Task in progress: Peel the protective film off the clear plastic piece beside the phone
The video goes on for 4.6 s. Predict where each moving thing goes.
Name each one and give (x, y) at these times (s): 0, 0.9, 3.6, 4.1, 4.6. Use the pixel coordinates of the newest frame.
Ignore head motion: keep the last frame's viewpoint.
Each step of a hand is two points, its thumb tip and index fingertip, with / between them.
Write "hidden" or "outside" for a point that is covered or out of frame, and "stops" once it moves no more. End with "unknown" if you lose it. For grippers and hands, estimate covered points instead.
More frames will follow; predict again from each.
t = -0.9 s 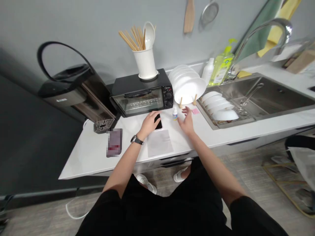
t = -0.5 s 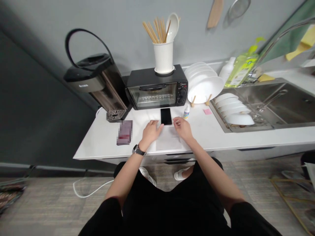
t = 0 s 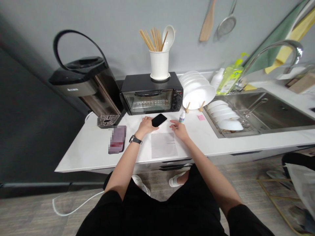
black smartphone: (162, 122) (160, 120) (156, 114) (143, 107) (160, 120)
clear plastic phone case: hidden (160, 121) (159, 116) (162, 124) (161, 133)
right hand: (172, 126)/(172, 124) (169, 115)/(164, 116) (169, 112)/(164, 113) (172, 113)/(166, 117) (166, 119)/(162, 124)

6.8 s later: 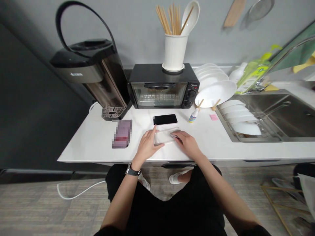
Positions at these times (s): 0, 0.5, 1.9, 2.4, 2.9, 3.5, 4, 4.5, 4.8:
clear plastic phone case: (166, 136) (167, 136) (170, 134) (172, 132) (170, 135) (172, 132) (169, 134) (173, 133) (171, 134)
gray cleaning cloth: (174, 136) (176, 133) (178, 133) (159, 139) (179, 133) (160, 139) (175, 132) (161, 139) (180, 134)
right hand: (178, 138)/(172, 134) (176, 133)/(175, 132) (186, 132)/(186, 134) (163, 137)/(164, 135) (182, 133)/(184, 134) (163, 143)/(164, 144) (182, 131)/(180, 132) (167, 144)/(167, 145) (184, 135)/(183, 137)

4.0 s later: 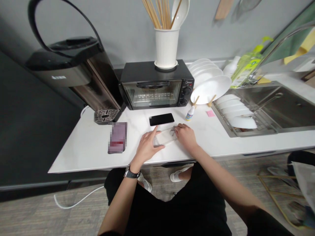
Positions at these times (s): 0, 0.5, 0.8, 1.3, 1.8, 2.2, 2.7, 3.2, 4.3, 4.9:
gray cleaning cloth: (173, 132) (159, 141) (178, 134) (156, 141) (178, 133) (156, 142) (178, 132) (157, 141) (170, 137) (158, 141)
right hand: (180, 131)/(178, 132) (165, 146)/(165, 147) (182, 135)/(181, 137) (160, 141)/(159, 142) (183, 132)/(181, 134) (161, 141)/(160, 141) (182, 132)/(181, 134) (160, 144)/(161, 146) (177, 136)/(175, 137) (162, 144)/(163, 146)

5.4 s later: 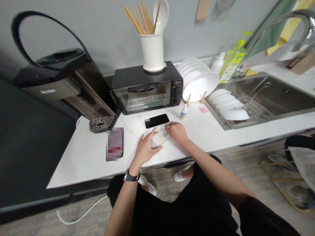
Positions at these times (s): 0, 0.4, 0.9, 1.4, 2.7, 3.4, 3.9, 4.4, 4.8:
gray cleaning cloth: (166, 131) (161, 140) (167, 130) (168, 135) (153, 143) (152, 144) (167, 129) (162, 138) (158, 132)
right hand: (169, 130)/(170, 131) (166, 141)/(168, 143) (168, 130)/(168, 130) (173, 134)/(175, 135) (157, 144)/(159, 144) (156, 143)/(156, 144) (171, 129)/(172, 130) (168, 139)/(170, 140) (162, 134)/(162, 134)

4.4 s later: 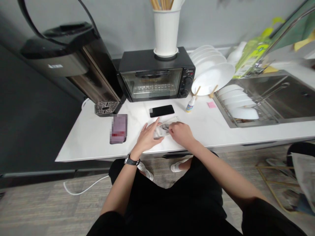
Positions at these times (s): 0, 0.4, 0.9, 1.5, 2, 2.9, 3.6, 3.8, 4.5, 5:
gray cleaning cloth: (165, 128) (162, 122) (176, 121) (169, 124) (157, 131) (169, 125) (166, 127) (178, 120) (177, 120) (167, 127)
right hand: (172, 129)/(174, 131) (166, 124)/(166, 124) (180, 123)/(181, 124) (176, 127)/(177, 128) (161, 133)/(163, 134) (175, 129)/(175, 130) (171, 130)/(173, 132) (181, 120)/(181, 121) (181, 120)/(182, 122) (172, 129)/(174, 131)

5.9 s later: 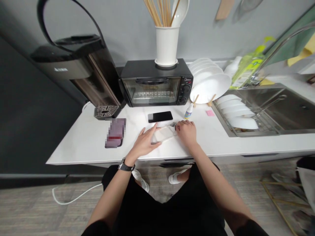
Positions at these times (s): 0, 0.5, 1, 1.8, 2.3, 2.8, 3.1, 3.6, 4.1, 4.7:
gray cleaning cloth: (175, 127) (172, 131) (162, 134) (172, 124) (175, 125) (172, 126) (160, 135) (156, 136) (155, 136) (154, 135)
right hand: (177, 127)/(178, 128) (178, 130)/(179, 132) (169, 135)/(170, 137) (175, 126)/(175, 127) (177, 125)/(177, 127) (176, 127)/(176, 128) (167, 136)/(169, 136) (164, 136)/(165, 135) (161, 137)/(161, 136) (160, 137)/(160, 137)

